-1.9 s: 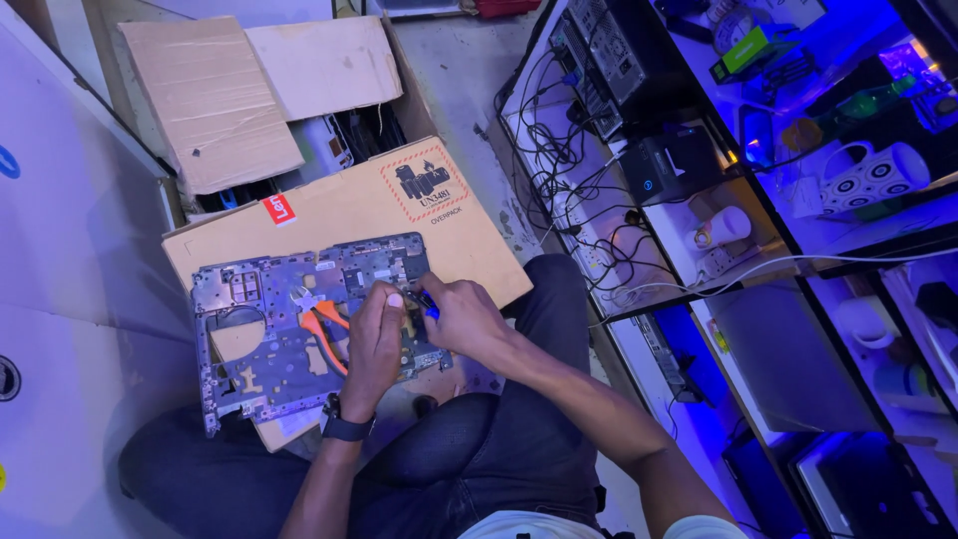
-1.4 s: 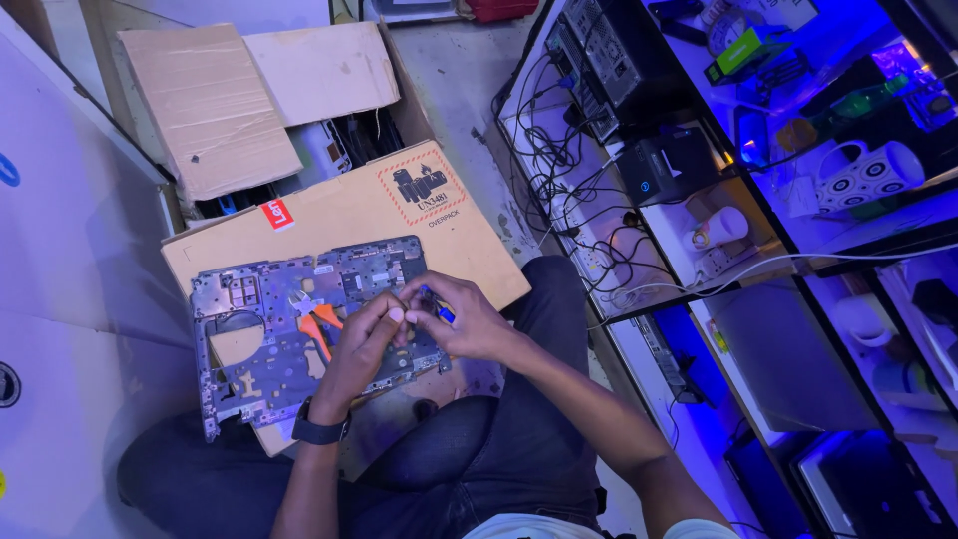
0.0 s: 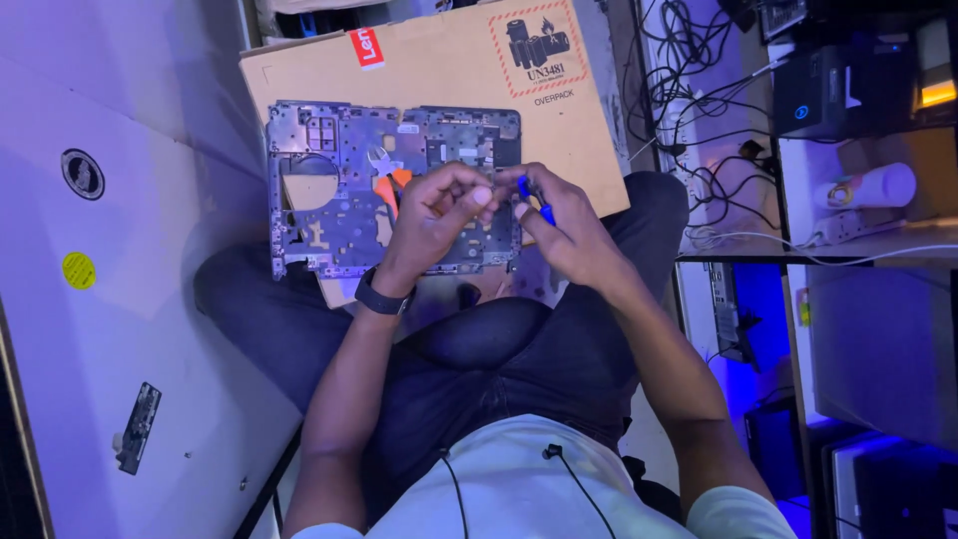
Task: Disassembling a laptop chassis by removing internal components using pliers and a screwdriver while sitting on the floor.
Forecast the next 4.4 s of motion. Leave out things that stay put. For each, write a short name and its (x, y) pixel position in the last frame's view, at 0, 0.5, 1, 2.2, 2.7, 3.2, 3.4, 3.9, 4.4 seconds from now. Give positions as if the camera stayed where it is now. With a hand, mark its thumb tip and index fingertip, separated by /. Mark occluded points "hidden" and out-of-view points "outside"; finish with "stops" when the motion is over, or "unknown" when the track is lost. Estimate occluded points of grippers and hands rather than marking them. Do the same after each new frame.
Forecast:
blue-handled cutting pliers: (534, 202) (522, 218) (527, 218) (522, 216) (521, 215) (544, 196) (551, 205) (556, 224) (554, 222)
tiny metal part: (497, 184) (500, 193) (507, 196) (502, 197) (502, 198) (504, 203) (506, 206) stops
left hand: (487, 191)/(494, 193) (491, 195)/(496, 192) (500, 199)/(499, 198) (494, 197)/(494, 202) (496, 198)/(494, 201) (492, 195)/(493, 199) (492, 203)/(500, 207) (501, 217)/(507, 220) (498, 216)/(506, 209)
right hand: (522, 210)/(501, 187) (518, 222)/(506, 187) (524, 230)/(520, 203) (508, 223)/(525, 222) (507, 222)/(519, 206) (527, 190)/(540, 192) (526, 201)/(523, 205) (515, 214)/(512, 202) (513, 211)/(516, 205)

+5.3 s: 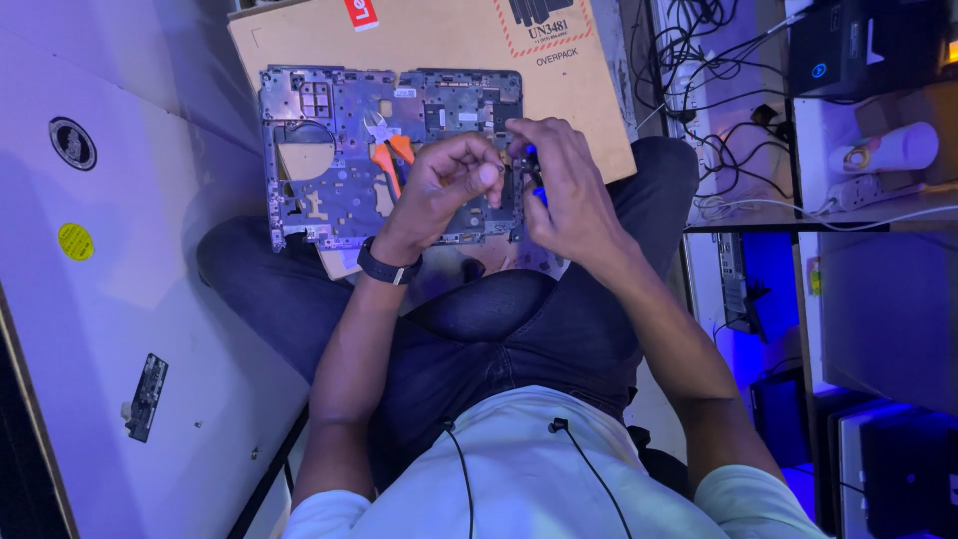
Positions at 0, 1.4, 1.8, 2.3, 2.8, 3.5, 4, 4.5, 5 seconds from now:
right hand: (527, 174)/(509, 123) (532, 192)/(499, 148) (536, 192)/(500, 147) (527, 196)/(510, 141) (527, 196)/(513, 157) (528, 186)/(519, 164) (513, 173)/(510, 151) (509, 165)/(506, 156) (506, 166)/(507, 156)

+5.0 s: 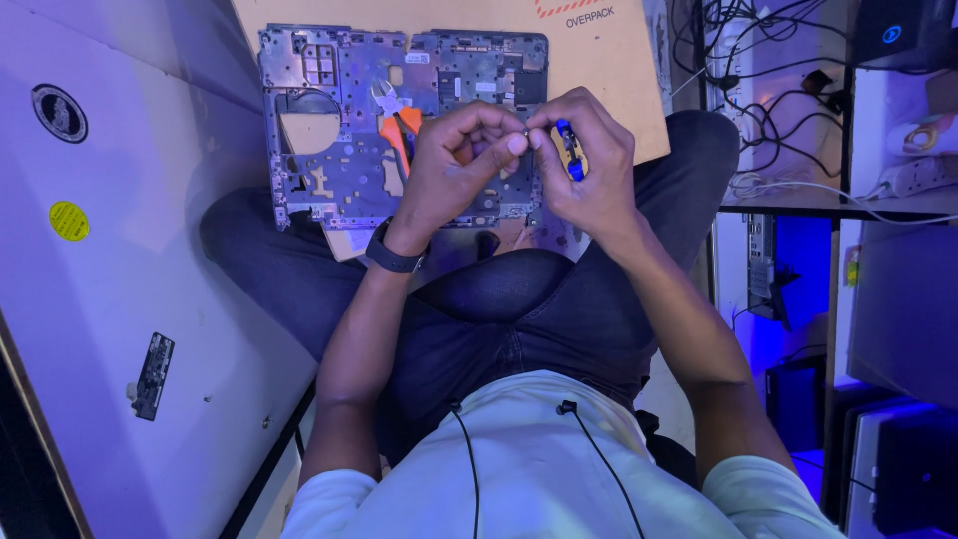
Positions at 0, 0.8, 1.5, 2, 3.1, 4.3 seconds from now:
blue-handled cutting pliers: (570, 150) (561, 150) (554, 147) (549, 149) (544, 142) (554, 139)
tiny metal part: (527, 133) (533, 144) (527, 133) (526, 133) (523, 123) (515, 118)
left hand: (523, 147)/(522, 137) (525, 153)/(527, 140) (515, 143)/(516, 136) (517, 143)/(514, 138) (521, 136)/(516, 120) (506, 127)/(510, 114)
right hand: (534, 137)/(536, 127) (555, 158)/(549, 94) (550, 147)/(553, 122) (542, 154)/(533, 129) (535, 143)/(539, 137) (528, 136)/(523, 133)

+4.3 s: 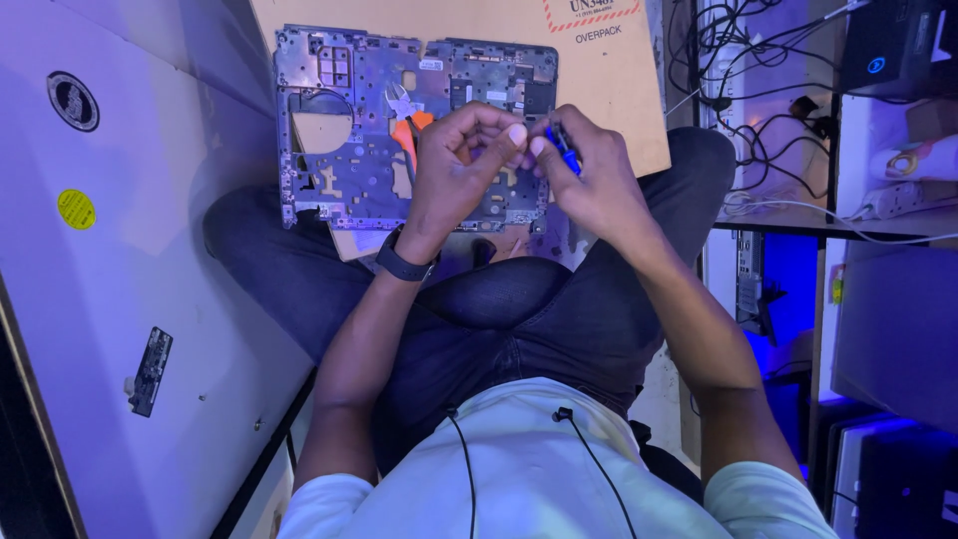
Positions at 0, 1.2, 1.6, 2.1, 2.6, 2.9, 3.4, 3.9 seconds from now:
blue-handled cutting pliers: (564, 150) (575, 156) (578, 149) (554, 173) (578, 161) stops
tiny metal part: (527, 129) (539, 146) (537, 139) (512, 130) (506, 126) (517, 136) (529, 144) (532, 152)
left hand: (519, 137)/(523, 124) (528, 153)/(532, 146) (528, 150)/(529, 136) (503, 137)/(511, 131) (498, 131)/(513, 132) (507, 142)/(516, 140) (519, 152)/(519, 155) (529, 162)/(532, 143)
right hand: (540, 146)/(534, 144) (550, 154)/(544, 148) (553, 149)/(550, 141) (545, 185)/(541, 166) (551, 159)/(549, 141) (532, 152)/(537, 131) (537, 154)/(538, 141) (537, 161)/(541, 149)

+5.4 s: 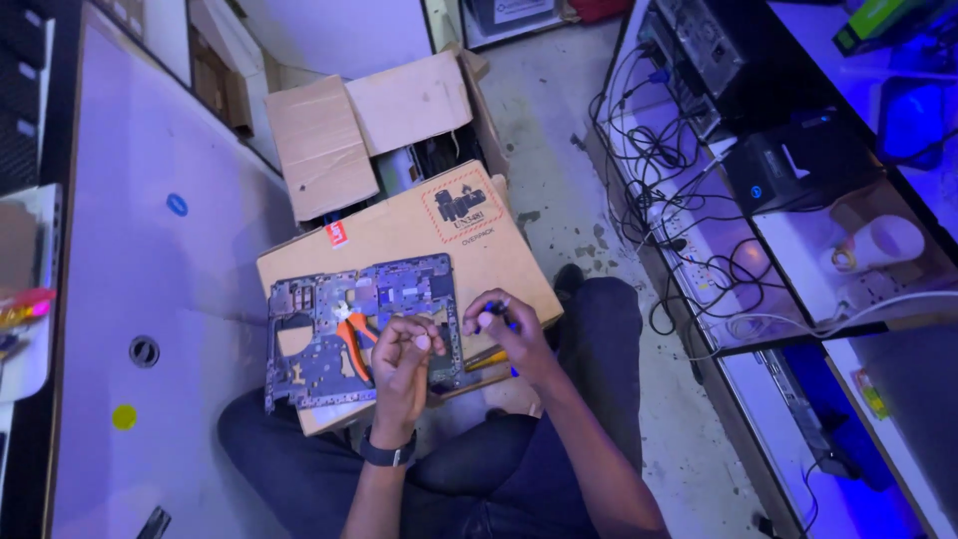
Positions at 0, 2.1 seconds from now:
blue-handled cutting pliers: (504, 323) (492, 302)
right hand: (479, 317)/(469, 317) (484, 273)/(470, 276)

